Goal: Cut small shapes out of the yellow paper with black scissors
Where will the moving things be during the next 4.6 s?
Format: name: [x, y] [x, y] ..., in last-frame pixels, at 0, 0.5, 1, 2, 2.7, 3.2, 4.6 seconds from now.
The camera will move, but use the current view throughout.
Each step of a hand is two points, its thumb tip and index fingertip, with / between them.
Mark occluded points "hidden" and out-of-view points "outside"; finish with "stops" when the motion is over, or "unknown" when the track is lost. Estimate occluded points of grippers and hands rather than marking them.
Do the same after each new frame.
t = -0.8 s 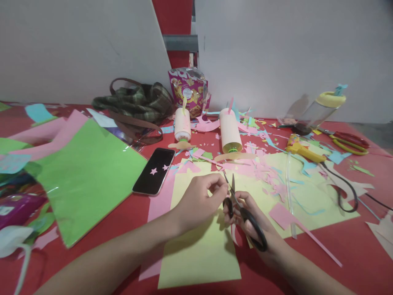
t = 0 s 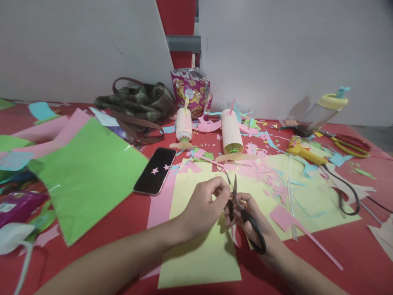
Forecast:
black scissors: [239, 209] [239, 209] [237, 210] [246, 204] [248, 203] [250, 203] [240, 211]
tiny yellow paper cutout: [230, 189] [231, 189] [227, 187] [235, 214] [235, 213] [236, 215] [231, 188]
left hand: [230, 190]/[226, 201] [228, 189]/[226, 200] [225, 188]/[224, 199] [230, 214]/[224, 228] [232, 211]/[225, 223] [232, 213]/[229, 226] [229, 190]/[227, 200]
right hand: [246, 223]/[234, 205] [249, 223]/[236, 206] [245, 226]/[235, 208] [233, 218]/[247, 199] [236, 215]/[249, 199] [237, 214]/[251, 198] [246, 225]/[240, 212]

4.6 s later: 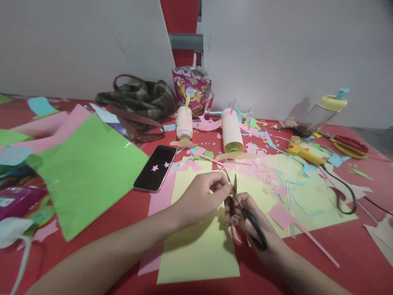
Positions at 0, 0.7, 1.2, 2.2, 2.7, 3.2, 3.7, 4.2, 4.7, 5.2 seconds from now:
tiny yellow paper cutout: [232, 185] [232, 186] [232, 187] [226, 185] [231, 211] [232, 216] [232, 217] [232, 217] [225, 174] [228, 183]
left hand: [229, 187]/[227, 197] [232, 188]/[230, 200] [231, 188]/[228, 197] [222, 189]/[217, 197] [226, 212]/[220, 221] [224, 219]/[222, 231] [225, 213]/[226, 224] [230, 213]/[225, 227] [224, 177]/[222, 187] [225, 183]/[225, 195]
right hand: [246, 221]/[239, 209] [247, 221]/[240, 210] [244, 219]/[239, 212] [239, 224]/[238, 217] [236, 214]/[247, 203] [230, 222]/[247, 205] [231, 220]/[246, 204] [231, 217]/[246, 203] [244, 217]/[240, 206] [246, 227]/[236, 208]

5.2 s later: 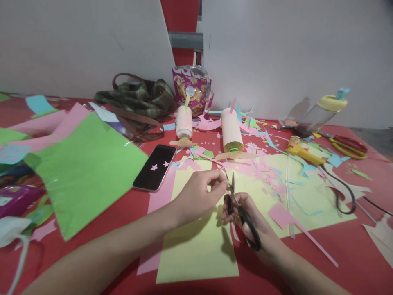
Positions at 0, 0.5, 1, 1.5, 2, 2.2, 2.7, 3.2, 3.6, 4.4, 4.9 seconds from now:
black scissors: [238, 208] [238, 207] [238, 208] [236, 207] [234, 209] [233, 209] [237, 206] [243, 203] [245, 203] [237, 209] [237, 208]
tiny yellow paper cutout: [228, 183] [229, 183] [230, 184] [229, 184] [224, 185] [222, 185] [223, 191] [231, 212] [233, 211] [226, 180] [228, 185]
left hand: [225, 183]/[224, 194] [226, 184]/[226, 195] [226, 185]/[226, 195] [226, 183]/[226, 195] [220, 185]/[218, 197] [217, 186]/[214, 196] [219, 192]/[216, 204] [226, 216]/[222, 228] [228, 211]/[225, 222] [225, 181]/[225, 190] [227, 185]/[226, 197]
right hand: [245, 227]/[236, 208] [245, 226]/[236, 207] [247, 219]/[237, 209] [242, 218]/[237, 210] [240, 222]/[237, 214] [239, 222]/[236, 214] [235, 218]/[242, 206] [230, 220]/[245, 203] [232, 215]/[247, 202] [241, 229]/[237, 203] [245, 224]/[236, 204]

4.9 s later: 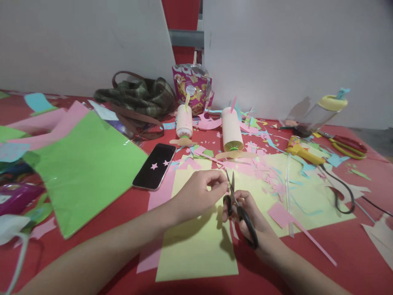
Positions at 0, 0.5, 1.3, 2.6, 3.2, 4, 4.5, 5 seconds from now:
black scissors: [236, 207] [237, 207] [232, 210] [244, 201] [239, 206] [237, 204] [236, 206] [235, 207]
tiny yellow paper cutout: [228, 184] [229, 184] [222, 187] [230, 206] [227, 216] [223, 210] [222, 205] hidden
left hand: [227, 184]/[226, 196] [227, 184]/[227, 195] [218, 187]/[214, 197] [229, 209]/[229, 218] [221, 217]/[223, 223] [220, 214]/[222, 220] [217, 206]/[219, 213] [186, 169]/[187, 173]
right hand: [245, 223]/[236, 203] [243, 218]/[236, 204] [234, 221]/[235, 209] [232, 211]/[247, 196] [227, 219]/[242, 201] [226, 220]/[241, 202] stops

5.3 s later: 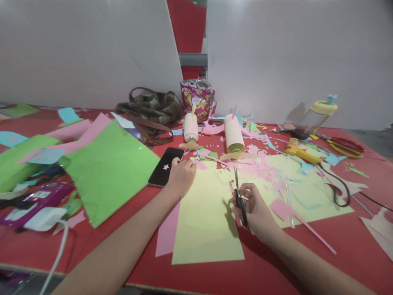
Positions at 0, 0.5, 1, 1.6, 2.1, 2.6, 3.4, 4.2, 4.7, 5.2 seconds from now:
black scissors: [239, 199] [249, 190] [250, 187] [256, 184] [253, 185] [247, 189] [242, 194] [240, 194] [243, 192] [238, 194]
yellow paper scrap with cut edges: [224, 177] [224, 177] [224, 177] [233, 179] [237, 193] [232, 196] [226, 196] [227, 199] [231, 207] [227, 192]
left hand: [192, 168]/[194, 172] [217, 193]/[215, 187] [223, 203]/[227, 186] [220, 197]/[228, 188] [219, 209]/[235, 199] [222, 199]/[227, 204] [222, 193]/[223, 186] [225, 193]/[222, 198] [231, 211]/[232, 208] [231, 201]/[230, 205]
right hand: [231, 208]/[242, 195] [239, 197]/[253, 187] [241, 192]/[254, 185] [244, 191]/[258, 183] [243, 194]/[256, 181] [239, 200]/[250, 183] [240, 201]/[247, 187] [238, 201]/[251, 196] [238, 202]/[252, 193] [238, 203]/[249, 195]

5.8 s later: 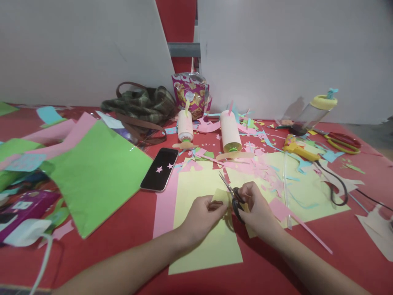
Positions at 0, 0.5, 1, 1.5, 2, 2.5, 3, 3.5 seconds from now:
black scissors: [234, 197] [233, 197] [234, 195] [245, 187] stops
yellow paper scrap with cut edges: [222, 201] [225, 207] [225, 203] [231, 201] [228, 193] [228, 193] [232, 199] [231, 198]
left hand: [229, 206]/[226, 214] [227, 211]/[222, 217] [229, 204]/[225, 209] [231, 196]/[221, 199] [235, 200]/[229, 204] [235, 201]/[226, 201] [235, 201]/[232, 210] [236, 203]/[234, 210]
right hand: [235, 206]/[243, 198] [235, 208]/[243, 199] [235, 204]/[243, 196] [239, 197]/[253, 188] [235, 201]/[250, 191] stops

